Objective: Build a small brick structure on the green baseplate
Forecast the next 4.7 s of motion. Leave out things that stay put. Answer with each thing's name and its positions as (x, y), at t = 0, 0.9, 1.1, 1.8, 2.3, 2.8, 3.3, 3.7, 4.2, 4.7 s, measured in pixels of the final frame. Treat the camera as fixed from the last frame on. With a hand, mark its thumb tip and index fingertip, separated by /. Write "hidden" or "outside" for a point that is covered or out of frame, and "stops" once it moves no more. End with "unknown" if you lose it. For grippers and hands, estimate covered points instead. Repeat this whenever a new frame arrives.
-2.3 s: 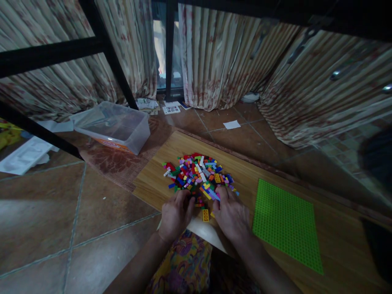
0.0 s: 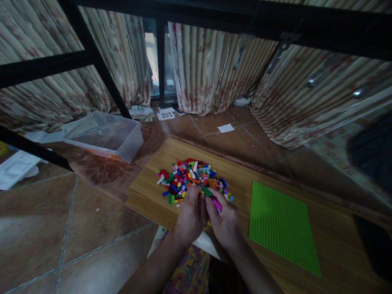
multicolored brick assembly: (213, 199) (214, 201) (214, 202) (213, 202) (209, 196) (206, 190) (203, 192) (198, 190) (197, 191) (201, 195)
left hand: (203, 196)/(205, 197) (206, 185)/(210, 200) (205, 186)/(209, 201) (206, 191)/(210, 203) (198, 184)/(202, 198) (197, 180)/(202, 193) (197, 181)/(200, 191) (192, 181)/(192, 187) (194, 184)/(193, 190) unknown

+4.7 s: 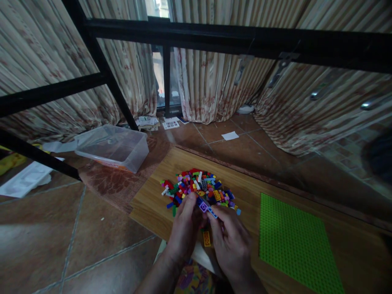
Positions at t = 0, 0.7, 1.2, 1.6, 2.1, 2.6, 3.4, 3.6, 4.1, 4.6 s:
multicolored brick assembly: (206, 209) (206, 211) (210, 208) (210, 202) (218, 200) (220, 210) (213, 209) (212, 208) (210, 207) (207, 202)
right hand: (213, 218)/(208, 209) (209, 222)/(208, 202) (210, 219)/(206, 198) (216, 210)/(209, 195) (225, 207)/(221, 194) (218, 215)/(212, 199) (214, 220)/(215, 199) (215, 220)/(213, 199) (215, 219)/(209, 200) (215, 209)/(207, 209)

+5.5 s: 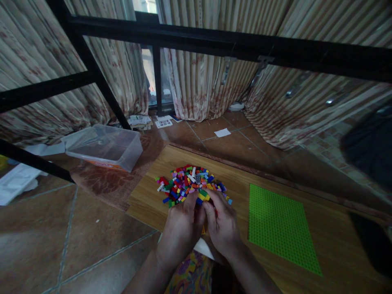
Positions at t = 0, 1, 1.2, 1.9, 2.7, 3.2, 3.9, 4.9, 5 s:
yellow brick: (211, 223) (211, 223) (211, 223) (211, 223) (211, 223) (212, 221) (216, 209) (248, 223) (263, 229)
left hand: (203, 207)/(203, 194) (192, 194)/(194, 186) (191, 194)/(191, 185) (203, 197)/(205, 194) (186, 194)/(186, 185) (199, 232)/(198, 227) (201, 227)/(198, 224) (205, 210)/(205, 210) (203, 209)/(203, 207)
right hand: (207, 203)/(202, 190) (201, 198)/(201, 190) (203, 195)/(200, 189) (205, 190)/(199, 192) (219, 204)/(214, 200) (213, 228)/(210, 213) (218, 216)/(212, 204) (247, 229)/(243, 216) (262, 235)/(260, 223)

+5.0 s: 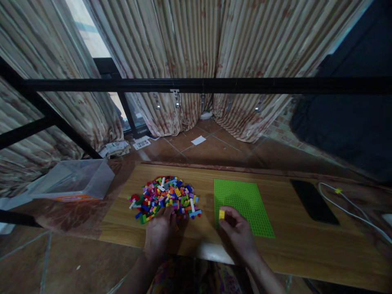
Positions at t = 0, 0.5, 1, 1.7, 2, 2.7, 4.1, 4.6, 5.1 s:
yellow brick: (222, 215) (279, 222) (256, 203) (245, 207) stops
black smartphone: (314, 201) (314, 201) (314, 201) (312, 196) (307, 198) (301, 207) (311, 214) stops
left hand: (173, 214)/(175, 213) (209, 227)/(211, 218) (224, 239)/(230, 224) (218, 235)/(225, 224) (216, 234)/(224, 222) (217, 234)/(223, 221) (221, 237)/(227, 223) stops
right hand: (221, 221)/(220, 211) (276, 220)/(275, 216) (257, 206)/(254, 200) (307, 201)/(325, 198) (306, 207)/(337, 204) (295, 209)/(323, 210) (323, 218)/(330, 217) unknown

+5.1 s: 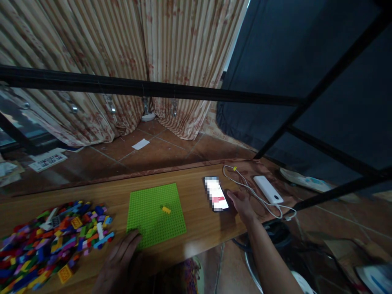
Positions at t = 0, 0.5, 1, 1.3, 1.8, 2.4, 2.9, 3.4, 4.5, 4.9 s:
yellow brick: (167, 210) (167, 210) (166, 211) (160, 218) (161, 217) (132, 219) (120, 217) (109, 216) (109, 213) (110, 213)
left hand: (135, 255)/(141, 237) (137, 255)/(142, 239) (136, 263)/(142, 244) (128, 270)/(133, 251) (71, 291)/(60, 284) (59, 290)/(66, 278) outside/(60, 284) outside/(53, 284) (92, 225)/(95, 224) (73, 233)/(71, 236)

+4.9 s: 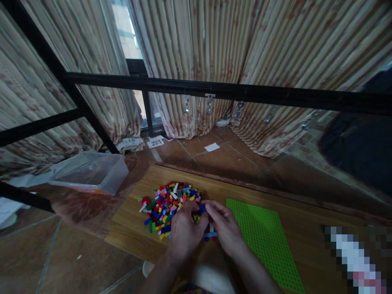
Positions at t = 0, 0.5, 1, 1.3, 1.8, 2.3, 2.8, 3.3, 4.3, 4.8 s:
blue brick: (202, 209) (183, 239) (174, 254) (155, 247) (137, 247) (134, 244) (227, 243) (249, 220) stops
dark green brick: hidden hidden hidden hidden (150, 209) (157, 206) (294, 250) (260, 220) hidden hidden
left hand: (204, 213)/(199, 212) (187, 245)/(190, 242) (174, 248)/(176, 254) (154, 238)/(159, 244) (137, 236)/(144, 242) (133, 236)/(140, 236) (229, 244)/(228, 239) (248, 219)/(249, 220) (245, 218)/(247, 218) (244, 218)/(248, 217)
right hand: (207, 204)/(202, 203) (185, 235)/(181, 237) (175, 240)/(175, 250) (176, 205)/(179, 212) (151, 212)/(150, 207) (157, 210)/(155, 206) (291, 255)/(287, 243) (263, 222)/(256, 217) (257, 220)/(251, 215) (256, 221)/(250, 216)

